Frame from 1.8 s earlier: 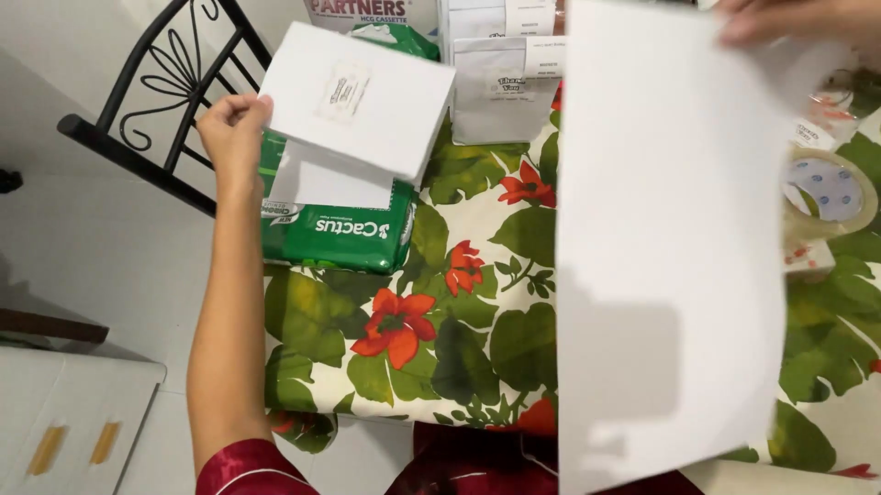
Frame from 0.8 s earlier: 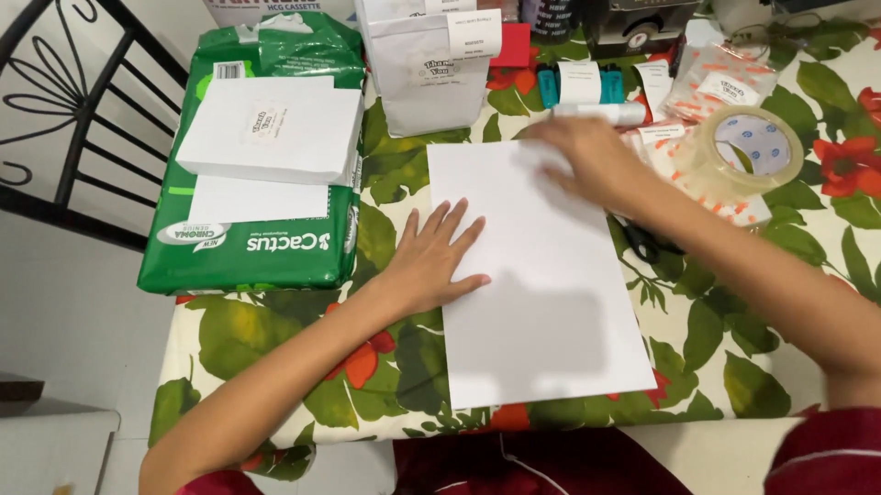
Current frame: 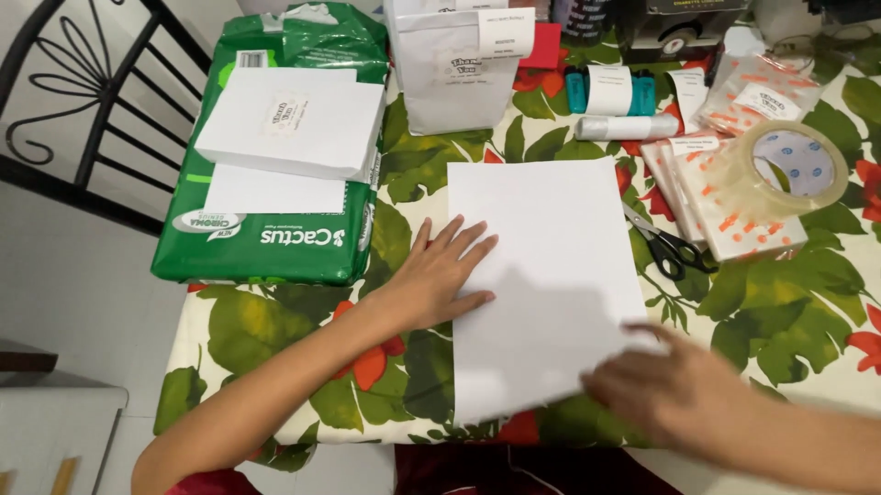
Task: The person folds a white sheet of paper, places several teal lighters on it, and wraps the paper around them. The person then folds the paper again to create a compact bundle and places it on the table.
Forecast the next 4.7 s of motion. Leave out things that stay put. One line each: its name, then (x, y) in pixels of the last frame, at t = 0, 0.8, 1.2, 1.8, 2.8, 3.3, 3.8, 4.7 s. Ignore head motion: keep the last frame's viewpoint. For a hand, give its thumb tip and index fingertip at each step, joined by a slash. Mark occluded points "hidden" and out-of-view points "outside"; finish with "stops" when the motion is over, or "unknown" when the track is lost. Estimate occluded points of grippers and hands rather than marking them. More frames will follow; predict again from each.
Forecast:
white sheet of paper: (545, 286) (550, 228) (532, 248) (620, 256) (653, 178) (647, 170) (640, 162) (606, 120)
left hand: (491, 295)/(494, 237) (468, 184)/(447, 136) (646, 64)/(646, 28) outside (631, 95)/(610, 75) (587, 83)/(602, 54) (582, 89)/(594, 59) (503, 39)/(505, 4)
right hand: (619, 389)/(586, 377) (558, 179)/(551, 189) (643, 164)/(586, 145) (668, 96)/(627, 68) (669, 96)/(685, 64) (672, 92)/(692, 54) (676, 84)/(688, 53) (698, 109)/(725, 64)

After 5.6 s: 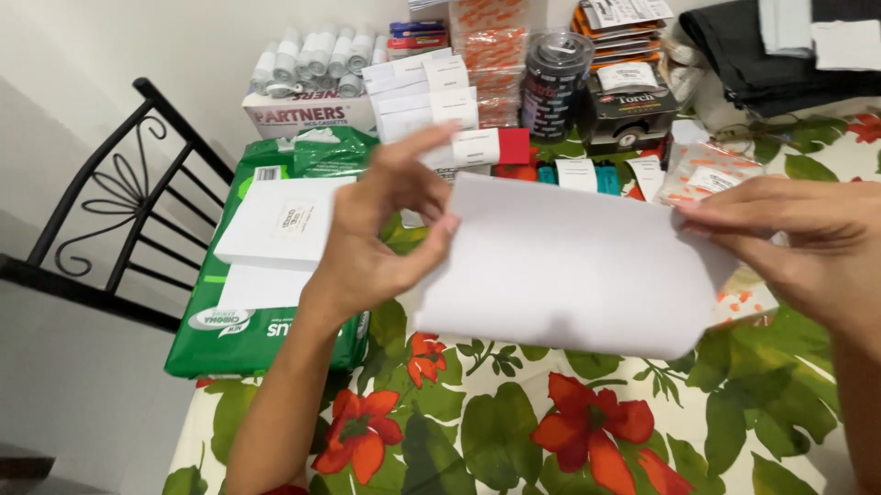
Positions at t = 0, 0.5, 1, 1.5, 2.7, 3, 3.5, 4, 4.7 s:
white sheet of paper: (571, 268) (586, 291) (555, 307) (557, 330) (556, 341) (554, 342) (548, 330) (542, 327) (535, 316)
left hand: (456, 214)/(457, 148) (475, 253)/(497, 224) (431, 264)/(431, 241) (417, 288)/(413, 264) (408, 299)/(401, 277) (408, 302)/(401, 279) (426, 299)/(425, 280) (435, 295)/(442, 282) (430, 293)/(437, 281)
right hand: (697, 229)/(686, 206) (704, 245)/(677, 234) (689, 280)/(697, 226) (695, 305)/(701, 273) (703, 331)/(714, 286) (705, 321)/(708, 298) (684, 286)/(690, 260) (661, 255)/(662, 235) (667, 256)/(670, 243)

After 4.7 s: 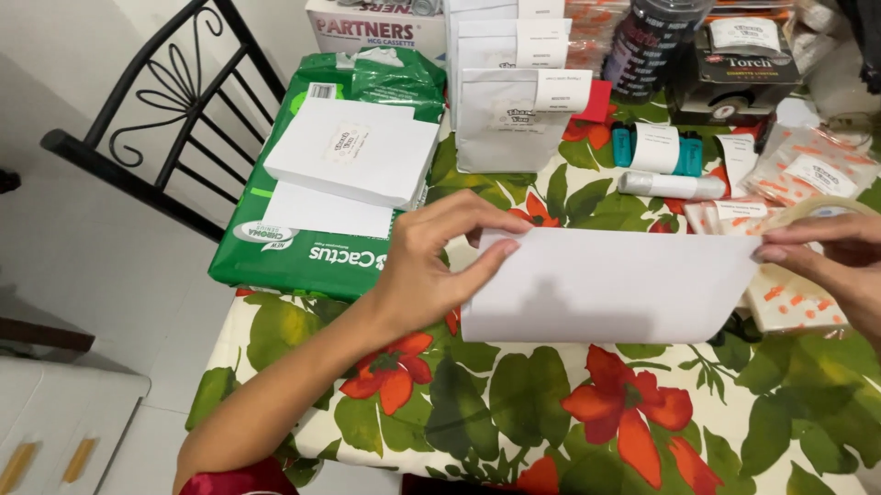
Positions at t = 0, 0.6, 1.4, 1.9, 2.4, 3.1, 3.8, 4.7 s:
white sheet of paper: (606, 286) (620, 298) (562, 285) (551, 261) (552, 261) (550, 260) (546, 265) (544, 265)
left hand: (515, 241)/(526, 229) (528, 253)/(540, 242) (488, 218)/(491, 212) (478, 212)/(482, 205) (478, 213)/(490, 197) (525, 254)/(508, 226) (537, 314)/(507, 230) (541, 328)/(507, 226)
right hand: (761, 248)/(768, 234) (793, 253)/(790, 239) (663, 244)/(663, 229) (624, 226)/(621, 212) (624, 225)/(620, 210) (554, 252)/(581, 227) (551, 313)/(562, 232) (558, 328)/(562, 229)

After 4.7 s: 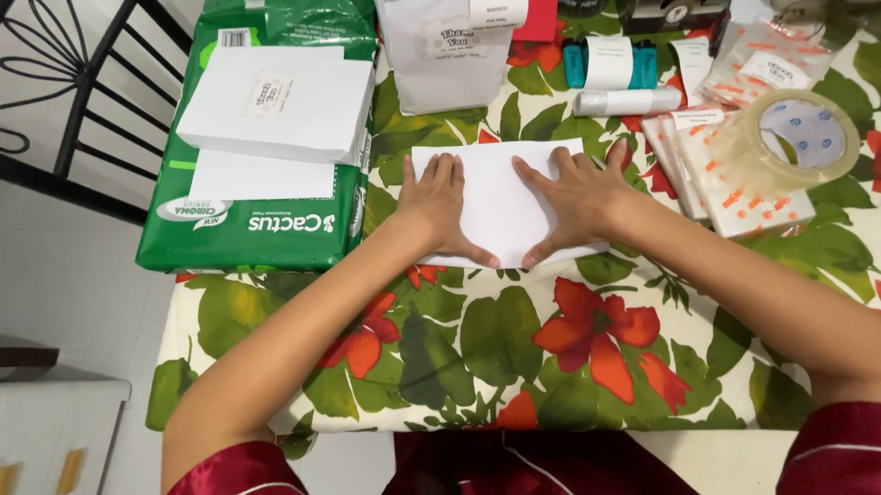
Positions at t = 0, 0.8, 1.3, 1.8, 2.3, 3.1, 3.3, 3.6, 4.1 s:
white sheet of paper: (502, 203) (505, 207) (505, 208) (513, 213) (524, 218) (520, 271) (512, 276) stops
curled white label slip: (608, 63) (608, 63) (608, 63) (608, 63) (608, 63) (608, 63) (608, 63) (601, 61) (538, 67)
left hand: (504, 269)/(459, 168) (448, 263)/(453, 165) (425, 278)/(454, 167) (472, 242)/(476, 160) (475, 165)/(484, 148) (457, 420)/(473, 355) (468, 277)/(478, 252) (501, 262)/(515, 213) (498, 253)/(511, 211)
right hand: (523, 267)/(517, 163) (576, 258)/(547, 162) (603, 265)/(552, 170) (555, 177)/(551, 155) (580, 166)/(571, 143) (572, 267)/(545, 228) (576, 149)/(567, 134) (589, 65)/(648, 22) (555, 57)/(563, 26)

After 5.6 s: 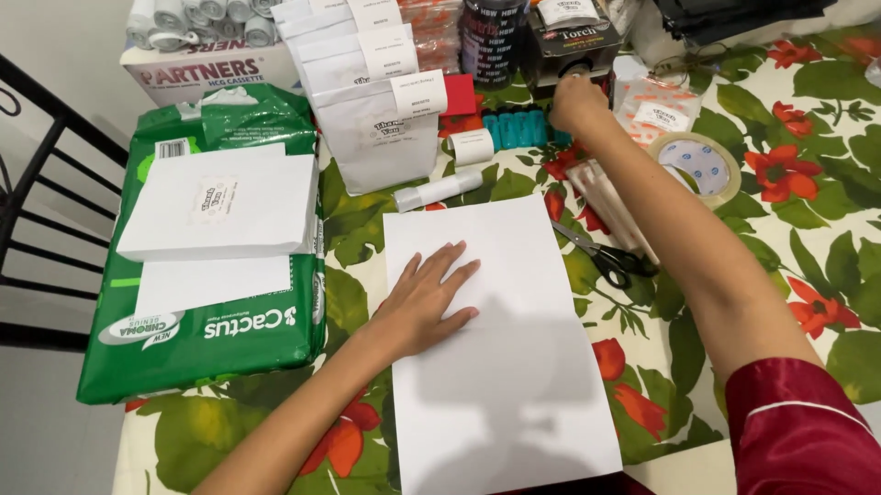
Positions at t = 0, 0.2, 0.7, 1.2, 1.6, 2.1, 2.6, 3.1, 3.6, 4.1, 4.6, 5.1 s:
teal lighter: (560, 129) (562, 130) (462, 251) (438, 295) (434, 298) (429, 289) stops
teal lighter: (538, 127) (538, 127) (538, 127) (538, 127) (538, 127) (540, 122) (520, 131) (452, 286) stops
teal lighter: (523, 128) (523, 128) (523, 128) (523, 128) (523, 128) (523, 128) (523, 128) (523, 128) (523, 128) (519, 122) (509, 154) (466, 284)
left hand: (471, 311)/(475, 265) (474, 308)/(474, 256) (413, 282)/(418, 258) (414, 308)/(416, 283) (419, 303)/(418, 279) (416, 322)/(419, 270) (434, 324)/(420, 260) (439, 320)/(421, 260) (440, 326)/(413, 254) (437, 312)/(414, 242) (444, 318)/(426, 255) (444, 321)/(431, 259)
right hand: (559, 115)/(570, 96) (557, 114)/(579, 83) (468, 246)/(453, 218) (443, 295)/(433, 265) (449, 264)/(433, 233) (534, 117)/(552, 118) (526, 131)/(520, 110) (459, 281)/(452, 259) (458, 282)/(448, 256) (516, 118)/(538, 89) (513, 154)/(514, 129) (471, 280)/(461, 252)

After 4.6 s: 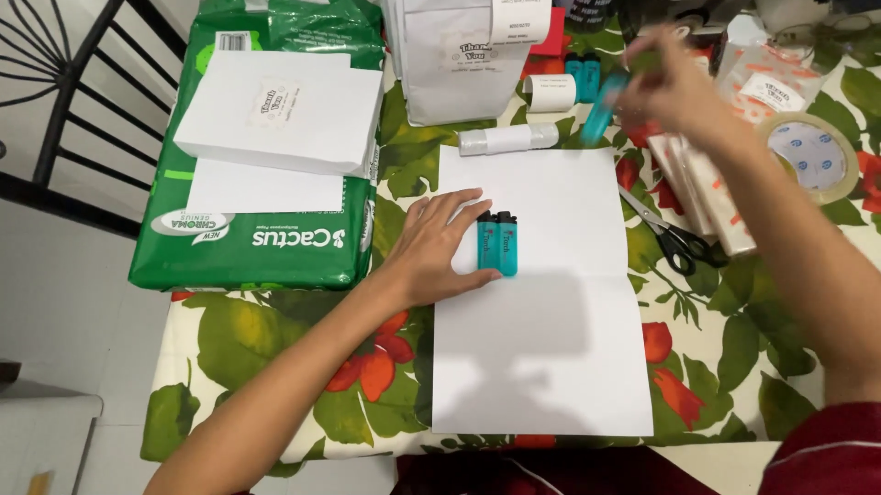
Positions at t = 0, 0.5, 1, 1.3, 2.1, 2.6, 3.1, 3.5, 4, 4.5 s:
teal lighter: (602, 110) (523, 244) stops
teal lighter: (591, 78) (591, 78) (591, 78) (589, 80) (551, 221) (545, 244) stops
teal lighter: (574, 76) (574, 76) (574, 76) (574, 76) (574, 76) (574, 76) (573, 79) (598, 67) (566, 230) (566, 242)
left hand: (497, 275)/(489, 206) (496, 278)/(492, 212) (500, 281)/(491, 209) (502, 267)/(493, 206) (486, 258)/(490, 210) (487, 264)/(490, 209) (496, 270)/(493, 202) (494, 280)/(494, 202) (481, 280)/(485, 199) (477, 270)/(478, 179)
right hand: (606, 110)/(613, 81) (530, 242)/(524, 210) (538, 219)/(531, 186) (590, 54)/(621, 39) (555, 224)/(549, 184) (545, 246)/(545, 210) (569, 63)/(593, 56) (597, 49)/(609, 45) (575, 229)/(570, 201) (578, 264)/(570, 212)

